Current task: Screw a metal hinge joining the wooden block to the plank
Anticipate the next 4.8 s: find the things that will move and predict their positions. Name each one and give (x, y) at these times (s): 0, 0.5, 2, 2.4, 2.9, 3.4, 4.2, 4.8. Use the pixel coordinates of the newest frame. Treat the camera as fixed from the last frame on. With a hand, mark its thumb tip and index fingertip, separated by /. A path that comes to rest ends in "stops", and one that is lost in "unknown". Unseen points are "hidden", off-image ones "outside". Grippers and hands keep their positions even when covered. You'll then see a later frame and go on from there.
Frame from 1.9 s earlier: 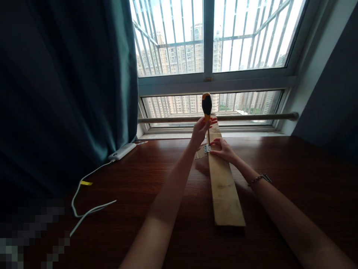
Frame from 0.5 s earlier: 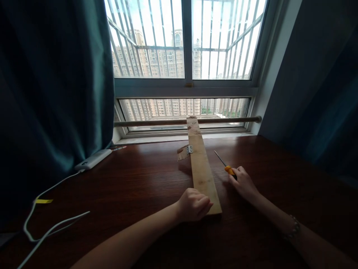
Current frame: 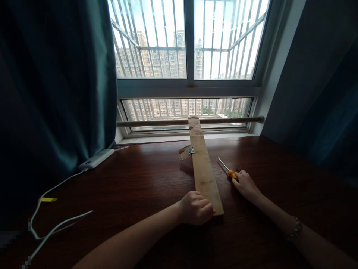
small dark screw: hidden hidden hidden hidden (222, 149) (188, 147) hidden hidden
small dark screw: hidden hidden (239, 170) (231, 166) (219, 160) (204, 153) (196, 171) (195, 172)
left hand: (214, 212)/(204, 214) (213, 213)/(205, 214) (235, 170)/(233, 172) (239, 171)/(241, 171) (219, 150)/(220, 150) (189, 149)/(187, 147) (190, 147)/(194, 149) (195, 152)/(198, 150)
right hand: (233, 178)/(232, 179) (232, 178)/(232, 177) (242, 168)/(240, 168) (243, 168)/(241, 168) (245, 161)/(242, 160) (205, 153)/(207, 152) (197, 169)/(198, 169) (197, 169)/(198, 169)

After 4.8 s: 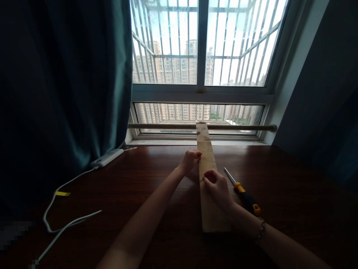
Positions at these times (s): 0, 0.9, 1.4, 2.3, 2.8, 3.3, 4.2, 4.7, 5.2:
black and yellow screwdriver: (239, 188) (239, 188) (239, 188) (239, 188) (239, 188) (239, 187) (236, 190) (228, 127) (213, 131)
small dark screw: (202, 180) (203, 167) hidden hidden hidden hidden hidden hidden hidden
left hand: (202, 158)/(205, 157) (188, 161)/(184, 161) (185, 158)/(182, 157) (185, 159)/(183, 159) (190, 164)/(188, 165) (185, 163)/(180, 162) (237, 199)/(240, 196) (193, 165)/(193, 170) (198, 164)/(202, 163)
right hand: (204, 177)/(204, 177) (205, 165)/(206, 164) (197, 154)/(195, 154) (197, 156)/(195, 156) (219, 163)/(218, 161) (240, 192)/(240, 182) (238, 197)/(233, 185) (224, 124)/(228, 126) (210, 127)/(213, 132)

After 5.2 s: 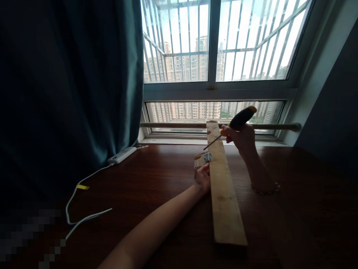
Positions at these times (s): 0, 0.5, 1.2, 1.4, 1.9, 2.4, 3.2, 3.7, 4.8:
black and yellow screwdriver: (227, 130) (222, 137) stops
right hand: (224, 126)/(227, 132) (217, 132)/(222, 137) (217, 135)/(221, 139) (218, 134)/(222, 138) (215, 137)/(218, 136) (214, 140)/(216, 138) (213, 140)/(217, 137) (215, 135)/(219, 131) (214, 134)/(220, 131)

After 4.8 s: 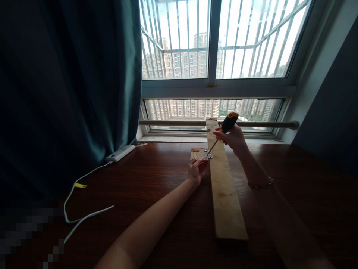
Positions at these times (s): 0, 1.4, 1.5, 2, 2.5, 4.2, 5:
right hand: (214, 131)/(221, 128) (216, 133)/(221, 126) (215, 133)/(221, 128) (216, 135)/(222, 130) (218, 138)/(222, 129) stops

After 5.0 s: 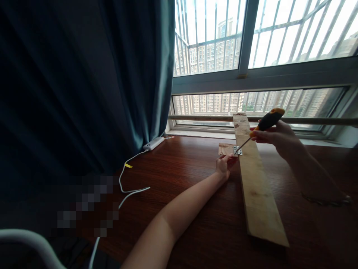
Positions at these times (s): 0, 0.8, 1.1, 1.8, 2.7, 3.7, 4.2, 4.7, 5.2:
right hand: (251, 132)/(258, 127) (251, 133)/(258, 128) (249, 129)/(259, 126) (249, 129)/(259, 127) (252, 131)/(259, 124) (250, 131)/(256, 126) (250, 128)/(263, 124) (250, 131)/(259, 129) (255, 124)/(264, 126)

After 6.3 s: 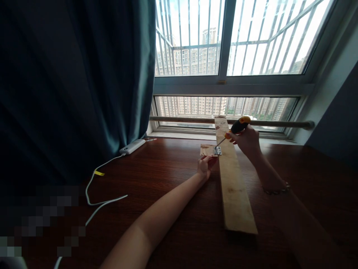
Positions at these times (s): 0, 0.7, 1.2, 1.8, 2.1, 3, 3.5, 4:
black and yellow screwdriver: (230, 135) (231, 136) (239, 133) (236, 135) stops
right hand: (226, 133)/(234, 131) (225, 131)/(231, 135) (236, 127)/(239, 134) (233, 130)/(237, 137) (231, 130)/(235, 136) (228, 131)/(237, 126) (229, 130)/(239, 131) (230, 134)/(235, 131)

